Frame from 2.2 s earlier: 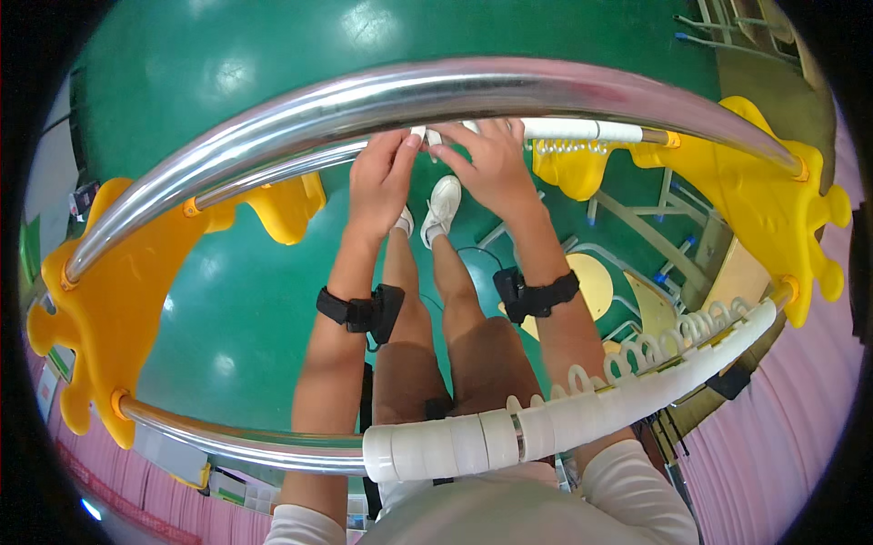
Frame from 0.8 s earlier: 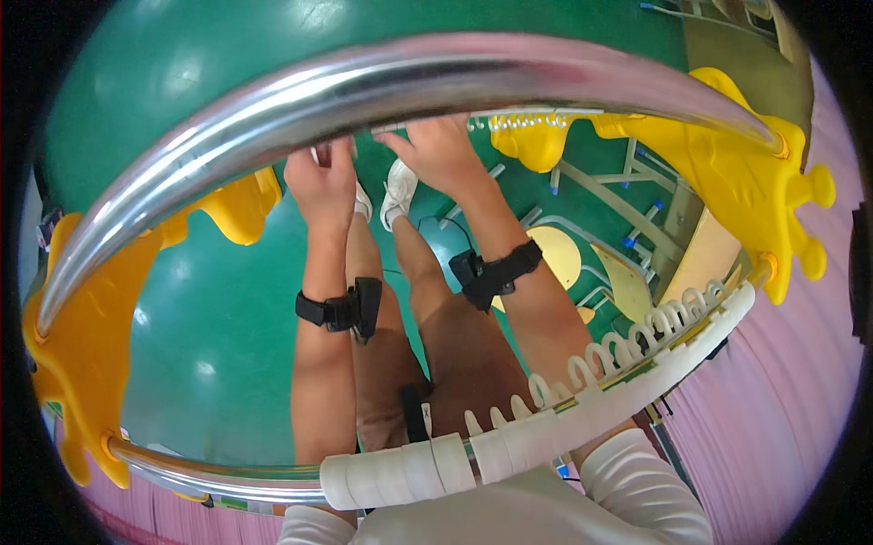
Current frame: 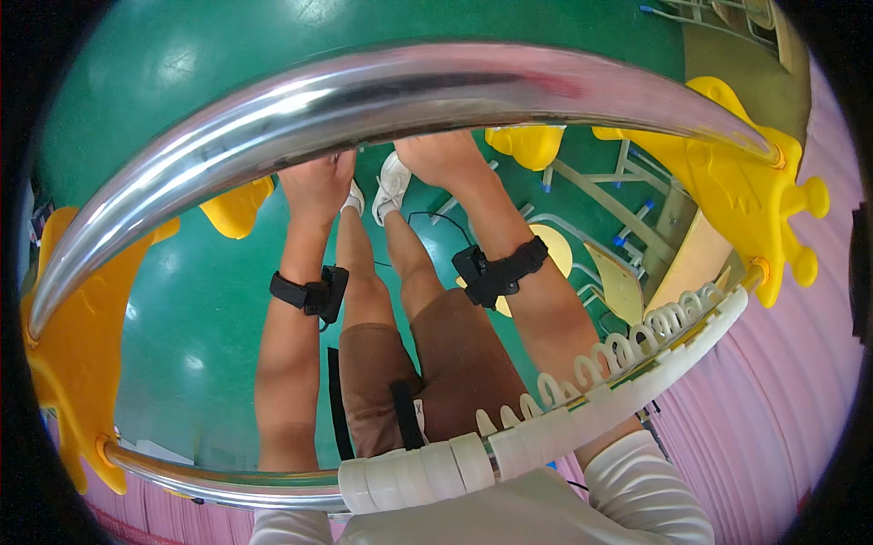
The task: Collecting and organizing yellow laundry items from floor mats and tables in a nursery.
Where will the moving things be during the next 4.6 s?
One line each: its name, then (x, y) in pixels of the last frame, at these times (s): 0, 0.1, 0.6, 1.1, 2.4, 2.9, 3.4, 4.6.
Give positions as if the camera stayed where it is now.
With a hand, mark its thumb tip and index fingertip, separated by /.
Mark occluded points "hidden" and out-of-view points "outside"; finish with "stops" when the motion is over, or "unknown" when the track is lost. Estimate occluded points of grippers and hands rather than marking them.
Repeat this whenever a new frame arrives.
left hand: (356, 121)/(344, 117) (359, 123)/(348, 117) (367, 149)/(356, 131) (342, 151)/(341, 139) (350, 136)/(341, 125) (358, 134)/(348, 139) (331, 154)/(322, 136) (336, 134)/(337, 103)
right hand: (387, 115)/(388, 102) (392, 113)/(394, 100) (384, 122)/(380, 94) (355, 109)/(367, 105) (382, 129)/(381, 93) (378, 135)/(371, 101) (372, 119)/(369, 85) (361, 80)/(379, 84)

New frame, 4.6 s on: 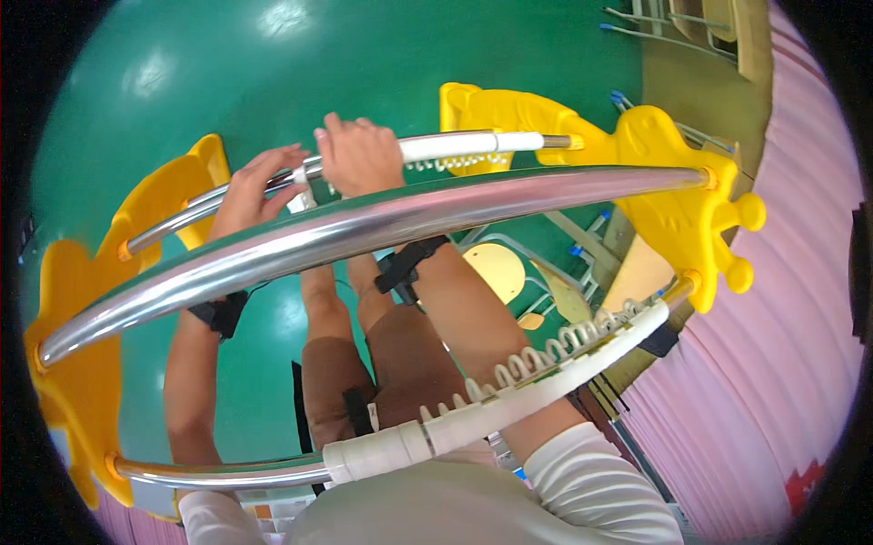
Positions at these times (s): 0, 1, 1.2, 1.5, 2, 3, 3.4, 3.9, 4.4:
small white plastic hook: (300, 176) (312, 150) (312, 150) (312, 150) (312, 150) hidden hidden (311, 186) (246, 362)
left hand: (301, 181)/(301, 153) (258, 162)/(259, 164) (238, 221)/(244, 218) (277, 275)/(276, 279) (267, 312)/(271, 311) (237, 321)/(239, 321) (222, 330)/(233, 331) (232, 316)/(236, 317) (242, 376)/(240, 367)
right hand: (322, 129)/(338, 131) (319, 132)/(334, 132) (324, 134)/(335, 122) (336, 131)/(343, 127) (354, 100)/(371, 89) (254, 122)/(246, 116) (269, 114)/(264, 106) (315, 184)/(318, 177) (268, 363)/(250, 358)

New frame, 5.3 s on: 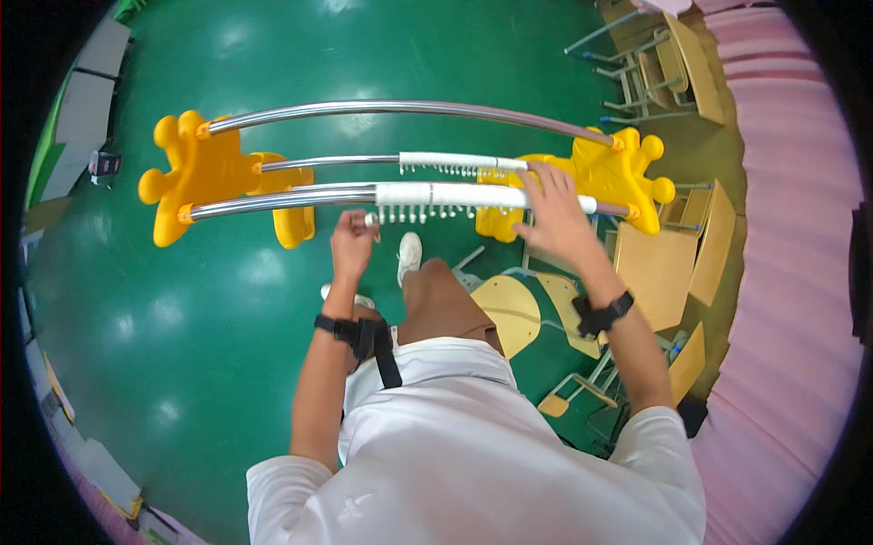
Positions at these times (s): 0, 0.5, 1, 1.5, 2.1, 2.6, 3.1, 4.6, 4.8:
small white plastic hook: (371, 219) (386, 162) (388, 163) (386, 162) hidden hidden hidden hidden hidden
left hand: (375, 222)/(366, 214) (394, 164)/(389, 154) (396, 160)/(396, 150) (395, 161)/(396, 151) (392, 164)/(395, 153) (391, 161)/(390, 154) (395, 168)/(404, 150) (258, 182)/(249, 163) (257, 168)/(250, 160)
right hand: (520, 218)/(523, 175) (533, 213)/(533, 196) (535, 214)/(534, 199) (533, 214)/(531, 196) (532, 215)/(529, 195) (530, 210)/(530, 194) (528, 207)/(529, 190) (548, 205)/(561, 176) (561, 208)/(576, 194)

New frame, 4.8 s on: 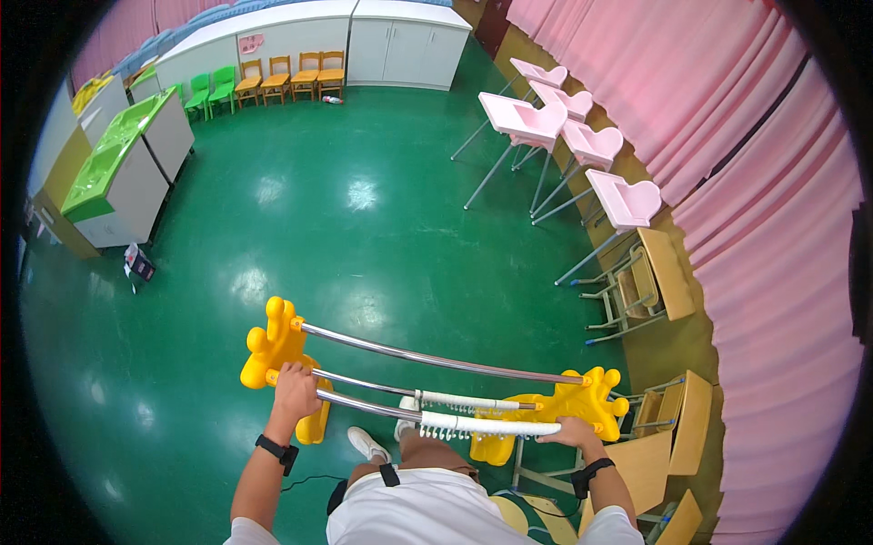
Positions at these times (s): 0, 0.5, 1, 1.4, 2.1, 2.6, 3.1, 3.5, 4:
yellow giraffe towel rack with chrome bars: (426, 396) (430, 366) (400, 303) (368, 226) (356, 144) (363, 102) (374, 76) (392, 64) (412, 46)
left hand: (316, 389)/(311, 381) (314, 366)/(303, 365) (278, 354)/(270, 353) (258, 302)/(247, 309) (262, 189)/(253, 195) (278, 113)/(270, 113) (313, 55)/(310, 54) (341, 39)/(340, 38) (378, 22)/(378, 22)
right hand: (541, 438)/(554, 424) (539, 384)/(552, 376) (508, 291)/(521, 283) (451, 190)/(461, 181) (422, 103)/(428, 101) (416, 76)/(424, 77) (428, 70)/(438, 76) (433, 72)/(444, 79) (435, 52)/(446, 59)

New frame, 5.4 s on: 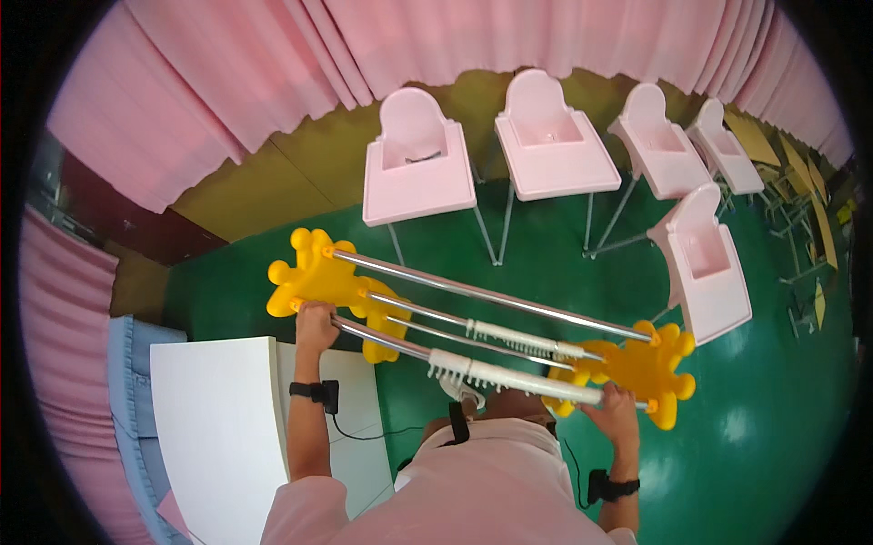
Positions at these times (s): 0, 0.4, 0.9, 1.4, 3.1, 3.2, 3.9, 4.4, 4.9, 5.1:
yellow giraffe towel rack with chrome bars: (473, 327) (432, 305) (422, 298) (407, 304) (249, 274) (248, 272) (257, 229) (253, 228) (262, 236) (261, 239)
left hand: (331, 319)/(331, 315) (303, 294)/(304, 290) (302, 299)/(303, 288) (319, 329)/(305, 314) (324, 375)/(322, 372) (324, 372)/(322, 369) (320, 328)/(318, 331) (285, 273)/(286, 276) (217, 248)/(217, 248) (204, 256)/(202, 259)
right hand: (580, 402)/(603, 393) (515, 374)/(535, 363) (596, 353)/(605, 333) (577, 331)/(577, 312) (285, 243)/(305, 236) (284, 240)/(303, 234) (286, 179)/(295, 180) (290, 150)/(297, 149) (303, 148)/(310, 144) (310, 149)/(318, 143)

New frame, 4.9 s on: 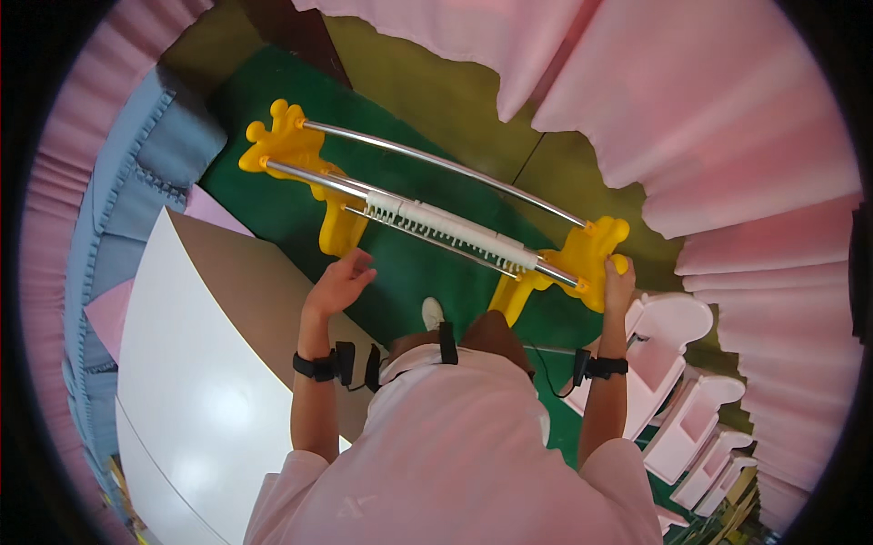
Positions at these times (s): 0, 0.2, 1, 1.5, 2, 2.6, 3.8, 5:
yellow giraffe towel rack with chrome bars: (426, 218) (419, 205) (449, 148) (478, 117) (503, 118) (489, 149) (527, 161) (527, 161)
left hand: (374, 273)/(370, 261) (331, 225)/(321, 215) (279, 118)/(275, 114) (332, 66)/(328, 64) (381, 40)/(376, 37) (381, 34)/(364, 32) (477, 270)/(475, 267) (559, 506)/(558, 491)
right hand: (608, 259)/(614, 256) (609, 264)/(620, 263) (623, 224)/(631, 230) (635, 224)/(645, 232) (646, 219)/(661, 233) (543, 285)/(572, 283) (409, 432)/(405, 429) outside/(442, 540)

